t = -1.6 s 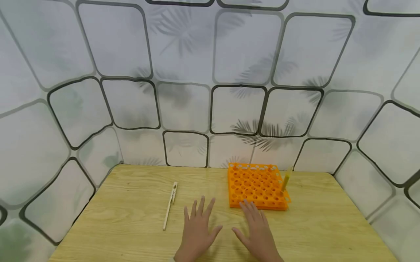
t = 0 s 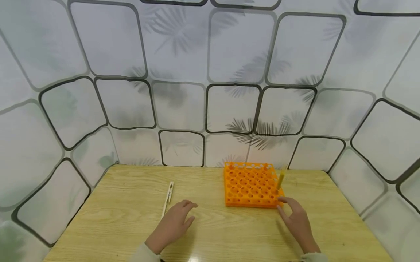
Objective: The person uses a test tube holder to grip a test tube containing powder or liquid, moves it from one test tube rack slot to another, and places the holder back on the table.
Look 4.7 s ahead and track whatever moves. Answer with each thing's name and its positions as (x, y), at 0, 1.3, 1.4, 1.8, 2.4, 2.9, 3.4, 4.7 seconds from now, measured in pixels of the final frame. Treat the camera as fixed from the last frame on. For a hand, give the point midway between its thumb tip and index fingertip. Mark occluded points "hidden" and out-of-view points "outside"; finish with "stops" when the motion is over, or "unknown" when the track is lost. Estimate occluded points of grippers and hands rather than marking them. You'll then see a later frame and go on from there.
left hand: (197, 211) (177, 202) (177, 202) (176, 201) (176, 199) (173, 199) (167, 202) (161, 208)

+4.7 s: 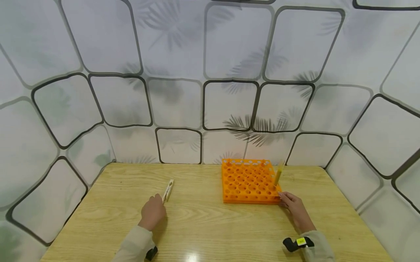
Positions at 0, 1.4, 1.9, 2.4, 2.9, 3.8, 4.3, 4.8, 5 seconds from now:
wooden test tube holder: (167, 191) (167, 191) (170, 186) (174, 184) (176, 186) (183, 185) (189, 184) (190, 187) (190, 188)
left hand: (159, 206) (159, 201) (163, 196) (169, 195) (169, 197) (175, 194) (181, 193) (184, 197) (184, 198)

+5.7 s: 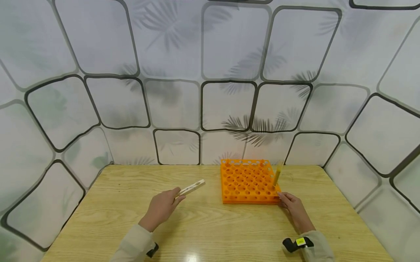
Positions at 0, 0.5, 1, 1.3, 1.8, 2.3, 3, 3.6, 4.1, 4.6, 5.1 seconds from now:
wooden test tube holder: (190, 188) (192, 188) (195, 188) (197, 187) (201, 184) (206, 181) (213, 178) (222, 175) (231, 171) (238, 168) (245, 164)
left hand: (183, 199) (185, 196) (186, 199) (186, 198) (190, 195) (194, 191) (200, 186) (208, 183) (217, 178) (224, 174) (230, 170)

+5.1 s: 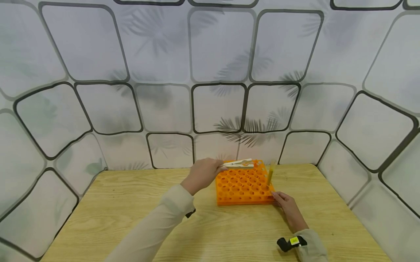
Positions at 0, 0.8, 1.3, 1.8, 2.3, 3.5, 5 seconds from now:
wooden test tube holder: (236, 164) (249, 158) (255, 154) (261, 151) (265, 149) (268, 151) (267, 155)
left hand: (222, 171) (234, 164) (240, 160) (246, 157) (250, 156) (253, 157) (255, 162)

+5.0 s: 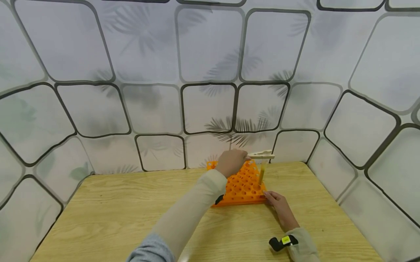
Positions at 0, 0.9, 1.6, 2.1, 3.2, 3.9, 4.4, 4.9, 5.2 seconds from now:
wooden test tube holder: (259, 155) (259, 157) (259, 158) (260, 160) (258, 160) (257, 162) (256, 165) stops
left hand: (246, 162) (246, 163) (247, 165) (248, 167) (245, 167) (246, 169) (246, 171) stops

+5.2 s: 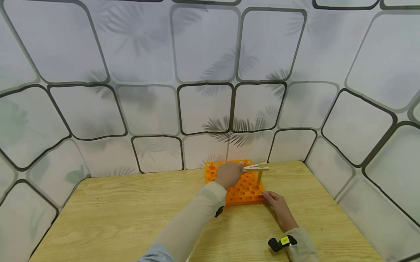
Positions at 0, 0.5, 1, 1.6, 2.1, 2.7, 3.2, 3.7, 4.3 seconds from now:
wooden test tube holder: (253, 167) (254, 169) (254, 171) (254, 172) (253, 174) stops
left hand: (244, 173) (244, 176) (243, 178) (243, 179) (243, 181) (243, 182) stops

